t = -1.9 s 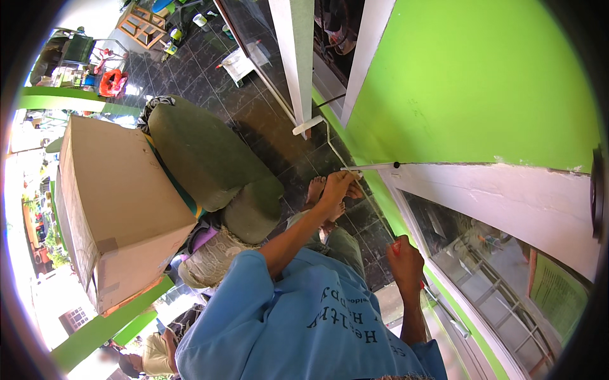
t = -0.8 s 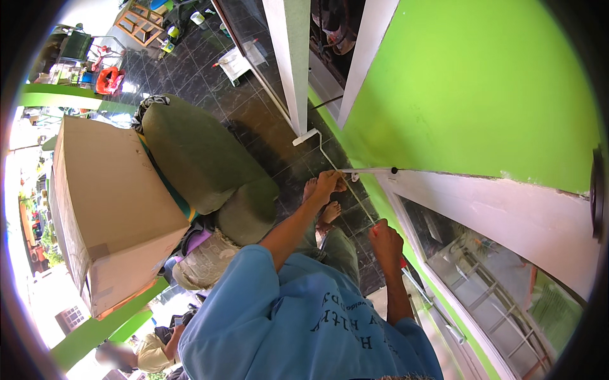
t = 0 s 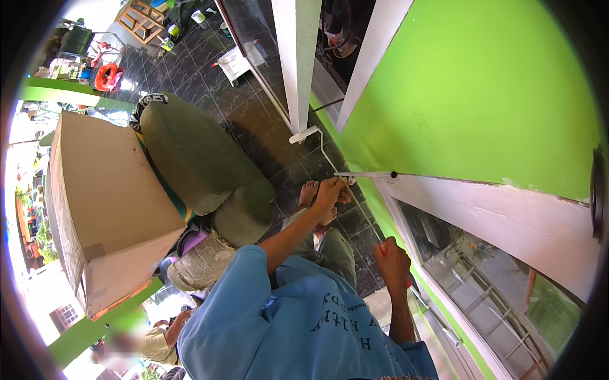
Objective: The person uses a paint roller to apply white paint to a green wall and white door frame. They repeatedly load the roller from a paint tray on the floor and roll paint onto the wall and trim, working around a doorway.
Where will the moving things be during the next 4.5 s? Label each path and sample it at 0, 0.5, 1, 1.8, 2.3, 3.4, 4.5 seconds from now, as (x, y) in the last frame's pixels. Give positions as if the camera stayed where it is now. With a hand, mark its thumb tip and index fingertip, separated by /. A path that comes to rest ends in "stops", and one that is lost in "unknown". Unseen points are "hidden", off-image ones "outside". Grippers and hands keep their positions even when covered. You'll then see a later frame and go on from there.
long paint roller with red handle: (352, 195) (342, 188) (342, 194) (339, 187) stops
left hand: (344, 178)/(349, 185) (334, 174)/(338, 180) (333, 184)/(336, 184) (332, 178)/(337, 182) (331, 180)/(335, 183) (331, 172)/(335, 177) (330, 167)/(332, 171)
right hand: (377, 247)/(385, 247) (364, 226)/(373, 224) (362, 227)/(369, 227) (361, 226)/(369, 225) (359, 224)/(366, 225) (358, 221)/(365, 221) (359, 213)/(364, 214)

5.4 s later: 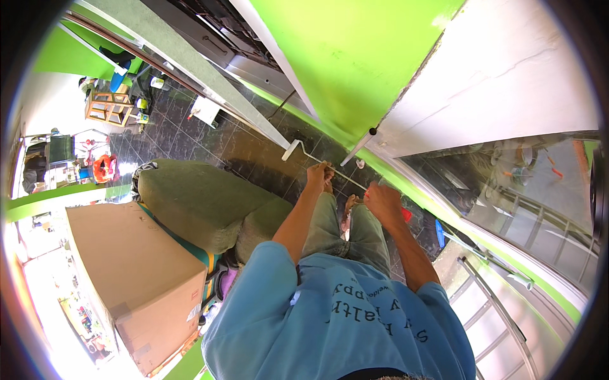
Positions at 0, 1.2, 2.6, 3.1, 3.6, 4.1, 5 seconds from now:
long paint roller with red handle: (341, 176) (363, 179) (272, 72) (233, 21) outside hidden hidden
left hand: (324, 160)/(330, 164) (338, 158)/(347, 162) (305, 98)/(315, 104) (248, 36)/(265, 42) outside unknown
right hand: (368, 196)/(375, 194) (418, 236)/(429, 225) (365, 187)/(374, 172) (337, 158)/(346, 138) (303, 136)/(316, 112) (266, 112)/(281, 86) (259, 76)/(272, 22)

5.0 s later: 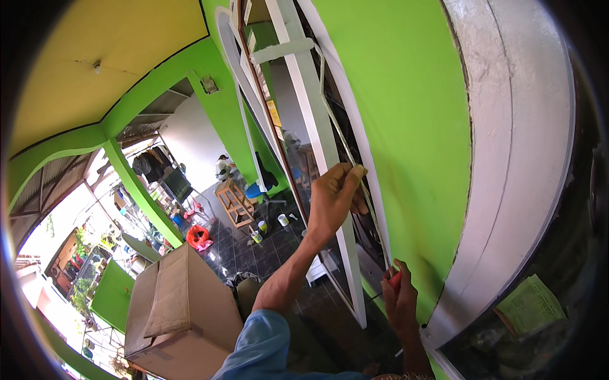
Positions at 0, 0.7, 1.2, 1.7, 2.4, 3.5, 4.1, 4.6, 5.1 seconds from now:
long paint roller with red handle: (349, 154) (337, 106) (333, 87) (331, 95) (333, 119) (382, 293) (383, 258) (384, 283) (390, 330)
left hand: (358, 169)/(364, 175) (340, 104)/(347, 115) (324, 64)/(334, 77) (334, 94)/(341, 106) (337, 119)/(346, 127) (385, 309)/(385, 315) (385, 281)/(385, 287) (385, 300)/(384, 306) (392, 336)/(392, 342)
right hand: (383, 284)/(396, 263) (379, 250)/(394, 224) (370, 220)/(389, 193) (372, 241)/(389, 215) (362, 261)/(379, 237) (389, 361)/(398, 354) (391, 338)/(401, 331) (392, 353)/(401, 346) outside/(414, 378)

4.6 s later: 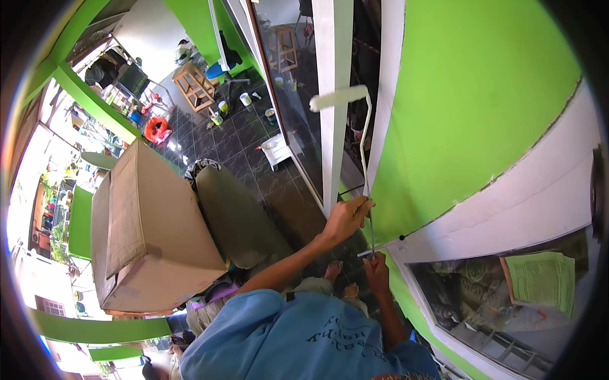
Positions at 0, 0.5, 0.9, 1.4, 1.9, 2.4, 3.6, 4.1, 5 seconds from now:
long paint roller with red handle: (365, 180) (363, 233) (364, 255) (362, 285) (353, 282) (327, 260) (309, 234) stops
left hand: (370, 203)/(367, 210) (367, 243)/(366, 249) (365, 260)/(365, 266) (351, 265)/(351, 265) (358, 288)/(359, 293) (338, 267)/(342, 270) (328, 248)/(330, 251) stops
right hand: (365, 261)/(374, 254) (374, 295)/(382, 290) (381, 310)/(387, 309) (383, 335)/(389, 335) (364, 312)/(367, 311) (335, 278)/(342, 273) (361, 184)/(364, 180) (366, 180)/(370, 175) (369, 178)/(373, 173)

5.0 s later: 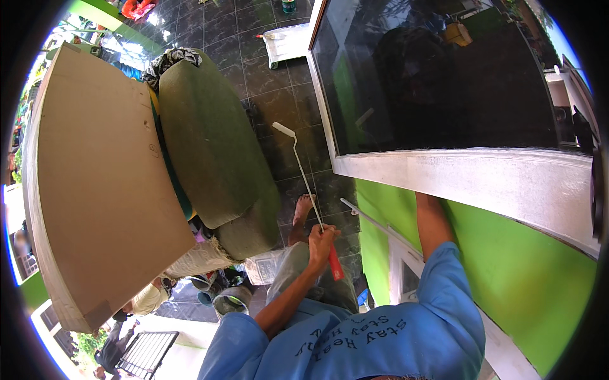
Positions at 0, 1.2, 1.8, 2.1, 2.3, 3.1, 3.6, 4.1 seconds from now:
long paint roller with red handle: (310, 195) (312, 192) (311, 191) (311, 191) (308, 193) (306, 211) (319, 229) (328, 235)
white-framed glass window sash: (428, 85) (428, 85) (428, 85) (428, 85) (428, 85) (414, 85) (410, 99) (417, 102)
left hand: (331, 228)/(332, 228) (330, 229)/(331, 228) (328, 230)/(329, 228) (327, 231)/(328, 230) (326, 235)/(327, 233) (323, 246)/(327, 240) (325, 249)/(329, 253) (326, 250)/(326, 251)
right hand: (410, 150)/(415, 144) (411, 149)/(417, 142) (412, 148)/(419, 140) (416, 146)/(422, 139) (417, 145)/(422, 138) (399, 136)/(395, 129) (389, 142)/(386, 132) (391, 136)/(377, 125)

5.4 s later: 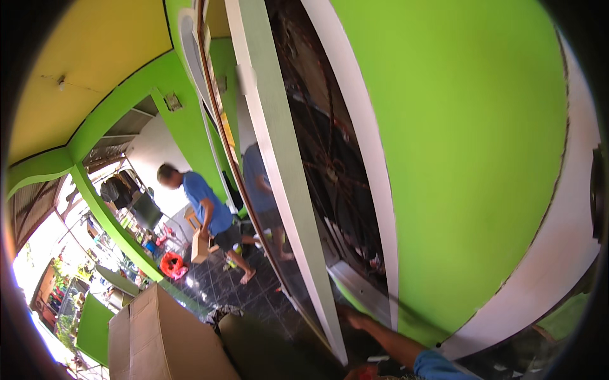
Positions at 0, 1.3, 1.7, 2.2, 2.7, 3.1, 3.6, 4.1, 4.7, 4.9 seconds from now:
long paint roller with red handle: hidden (370, 333) (369, 330) (372, 328) (362, 333) (376, 338) (390, 356) (409, 356) (447, 341) (440, 328)
white-framed glass window sash: (266, 171) (313, 242) (320, 265) (319, 267) (321, 272) (318, 271) (290, 281) (276, 291) (289, 296) (273, 273)
left hand: (376, 364)/(379, 358) (371, 337)/(365, 331) (370, 335)/(357, 328) (359, 336)/(349, 331) (361, 336)/(350, 332) (356, 343)/(354, 340) (331, 349)/(318, 343) (319, 353)/(306, 347) (328, 348)/(318, 342) (336, 346)/(332, 340)
right hand: (334, 307)/(327, 307) (339, 311)/(337, 312) (338, 312)/(338, 315) (339, 318)/(341, 322) (352, 335)/(357, 333) (396, 361)/(396, 351) outside outside outside outside

